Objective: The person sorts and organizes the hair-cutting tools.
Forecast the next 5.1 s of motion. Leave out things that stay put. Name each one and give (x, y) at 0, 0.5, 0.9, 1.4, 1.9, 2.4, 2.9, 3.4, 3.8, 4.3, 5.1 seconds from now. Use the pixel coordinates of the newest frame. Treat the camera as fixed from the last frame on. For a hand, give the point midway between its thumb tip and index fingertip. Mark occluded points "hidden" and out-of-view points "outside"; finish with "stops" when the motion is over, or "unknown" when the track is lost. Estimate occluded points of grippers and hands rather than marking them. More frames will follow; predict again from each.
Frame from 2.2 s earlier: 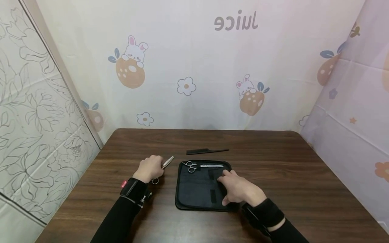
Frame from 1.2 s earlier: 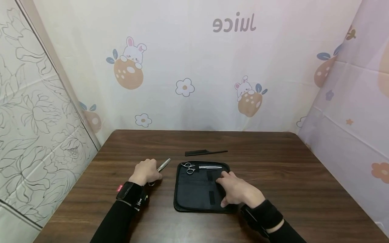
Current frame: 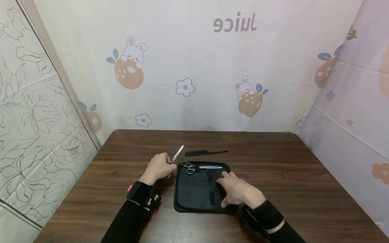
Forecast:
silver thinning scissors: (173, 160) (180, 156) (185, 156) (189, 157) (196, 159) (203, 161) (210, 166) (211, 166) (214, 165) (219, 163) (225, 163)
left hand: (176, 167) (183, 162) (188, 163) (193, 164) (199, 167) (206, 169) (213, 174) (216, 172) (218, 172) (206, 169) (197, 177)
right hand: (225, 197) (226, 196) (225, 196) (223, 185) (220, 168) (218, 165) (216, 165) (219, 163) (221, 161) (226, 159) (230, 161)

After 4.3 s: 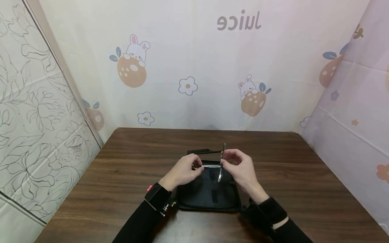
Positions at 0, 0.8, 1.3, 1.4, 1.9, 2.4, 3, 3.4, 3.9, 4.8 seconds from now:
silver thinning scissors: (222, 163) (228, 162) (226, 161) (226, 162) (226, 169) (225, 172) (226, 174) (225, 174) (223, 175) (217, 175)
left hand: (208, 168) (200, 176) stops
right hand: (228, 158) (233, 160) (233, 165) (233, 167) (232, 172) (233, 175) (234, 176) (232, 176) (229, 176) (222, 176)

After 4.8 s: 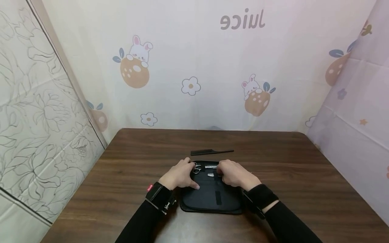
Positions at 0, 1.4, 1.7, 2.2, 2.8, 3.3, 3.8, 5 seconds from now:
right hand: (226, 177) (238, 178) (237, 178) (235, 178) (233, 177) (232, 176) (229, 176) (228, 177)

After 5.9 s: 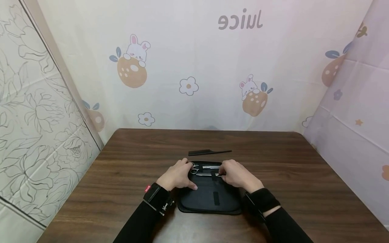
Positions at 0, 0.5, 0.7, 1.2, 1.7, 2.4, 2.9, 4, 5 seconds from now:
right hand: (227, 177) (223, 178) (223, 178) (231, 176) (229, 177) (226, 177) (226, 177) (228, 157) (219, 155)

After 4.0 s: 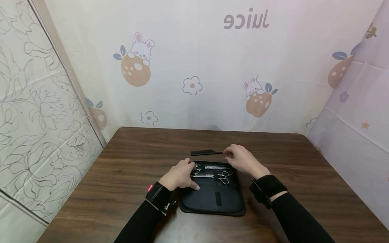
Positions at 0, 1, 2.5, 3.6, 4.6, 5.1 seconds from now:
black tail comb: (212, 153) (212, 152) (218, 154) (215, 158) (212, 164) (211, 170)
left hand: (204, 179) (204, 179) (204, 178) (203, 180) (208, 160) (210, 165)
right hand: (231, 157) (221, 155) (230, 156) (227, 160) (226, 166) (226, 171)

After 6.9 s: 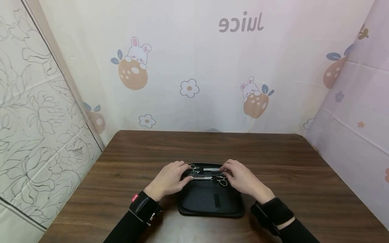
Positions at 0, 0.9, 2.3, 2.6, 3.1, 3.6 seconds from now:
black tail comb: (202, 174) (198, 180) (194, 186) (192, 188) (188, 190) (187, 191)
left hand: (197, 175) (197, 179) (194, 184) (192, 186) (190, 188) (190, 190)

